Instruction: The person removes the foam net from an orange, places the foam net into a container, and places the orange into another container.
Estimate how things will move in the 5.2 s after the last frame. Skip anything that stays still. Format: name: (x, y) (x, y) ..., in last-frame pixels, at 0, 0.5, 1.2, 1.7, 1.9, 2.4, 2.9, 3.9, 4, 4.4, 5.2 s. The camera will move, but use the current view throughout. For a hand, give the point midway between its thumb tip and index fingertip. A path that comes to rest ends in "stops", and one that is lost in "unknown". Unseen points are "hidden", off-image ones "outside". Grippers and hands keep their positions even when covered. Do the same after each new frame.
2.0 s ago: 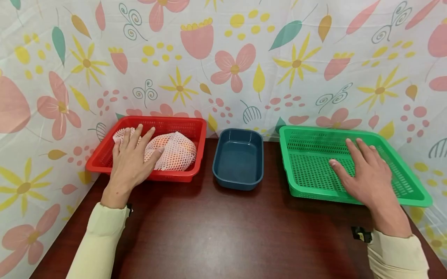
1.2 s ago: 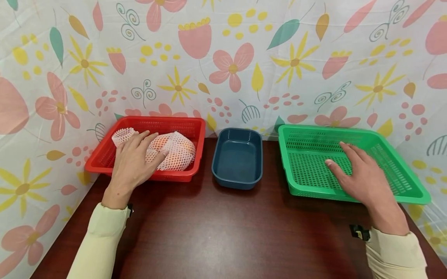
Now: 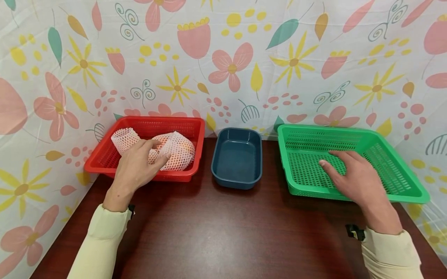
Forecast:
left hand: (170, 151) (173, 152) (176, 154) (177, 153) (178, 153) (179, 154) (178, 155) (179, 152) (179, 152) (181, 154) (182, 155)
right hand: (332, 158) (324, 156) (296, 160) (274, 160) (265, 161) (245, 164) (227, 167) (202, 170) (201, 170) (195, 171) (192, 173)

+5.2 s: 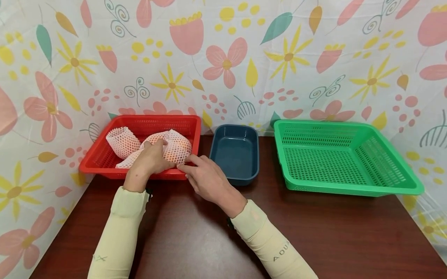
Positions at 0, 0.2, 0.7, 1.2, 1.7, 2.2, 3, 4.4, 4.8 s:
orange: (172, 152) (172, 152) (172, 151) (171, 151) (171, 150) (170, 149) (173, 146) (185, 152) (192, 157)
white foam net: (173, 150) (173, 150) (174, 149) (174, 149) (173, 149) (173, 148) (177, 144) (190, 150) (197, 155)
left hand: (178, 153) (178, 153) (181, 150) (180, 148) (179, 146) (180, 144) (185, 142) (196, 151) (203, 156)
right hand: (189, 171) (189, 171) (189, 171) (190, 172) (191, 173) (191, 172) (192, 173) (224, 162) (232, 157)

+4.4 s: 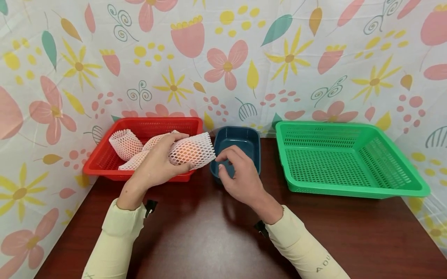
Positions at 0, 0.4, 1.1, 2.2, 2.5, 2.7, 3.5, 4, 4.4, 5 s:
orange: (186, 153) (193, 158) (207, 168) (223, 178) (224, 178) (224, 177) (228, 176) (231, 175) (233, 175) (236, 176)
white foam net: (191, 152) (198, 157) (210, 168) (219, 176) (221, 175) (222, 175) (225, 173) (227, 173) (228, 171) (230, 169)
left hand: (197, 152) (204, 157) (218, 166) (230, 175) (232, 175) (232, 175) (231, 172) (229, 172) (227, 171) (222, 168)
right hand: (225, 164) (233, 158) (240, 167) (233, 186) (231, 183) (232, 184) (233, 182) (235, 181) (237, 181) (245, 180)

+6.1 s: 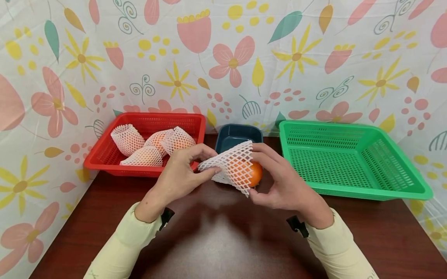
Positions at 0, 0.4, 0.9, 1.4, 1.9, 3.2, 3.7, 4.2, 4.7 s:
orange: (246, 172) (255, 164) (268, 154) (273, 151) (287, 144) (296, 127) (299, 131) (297, 141) (296, 143)
white foam net: (231, 166) (230, 162) (230, 157) (234, 161) (237, 160) (241, 171) stops
left hand: (227, 166) (224, 162) (221, 160) (226, 164) (232, 165) (238, 173) stops
right hand: (255, 176) (258, 168) (272, 158) (279, 153) (291, 144) (299, 125) (302, 130) (301, 142) (299, 145)

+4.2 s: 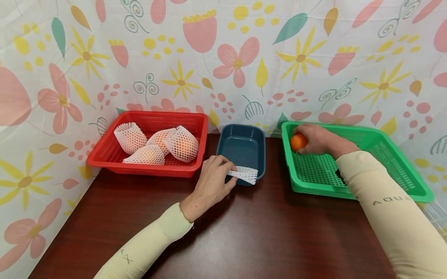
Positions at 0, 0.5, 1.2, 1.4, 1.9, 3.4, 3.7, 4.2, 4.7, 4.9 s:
left hand: (243, 174) (243, 175) (244, 175) (245, 174) (246, 171) (225, 151) (217, 146) (205, 137) (196, 133) (195, 132)
right hand: (304, 144) (301, 146) (301, 148) (302, 147) (306, 141) (300, 128) (296, 129) (288, 134) (266, 143) (258, 147)

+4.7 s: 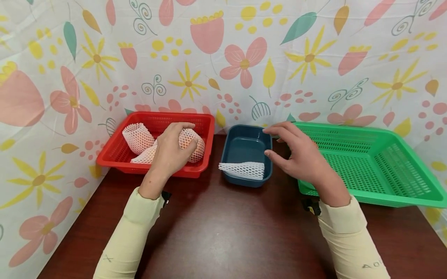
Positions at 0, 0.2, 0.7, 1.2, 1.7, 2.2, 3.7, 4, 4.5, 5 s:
left hand: (202, 133) (201, 133) (199, 133) (200, 135) (207, 137) (208, 138) (207, 145) (205, 147) stops
right hand: (273, 144) (264, 149) (244, 156) (225, 164) (214, 172) (208, 176) stops

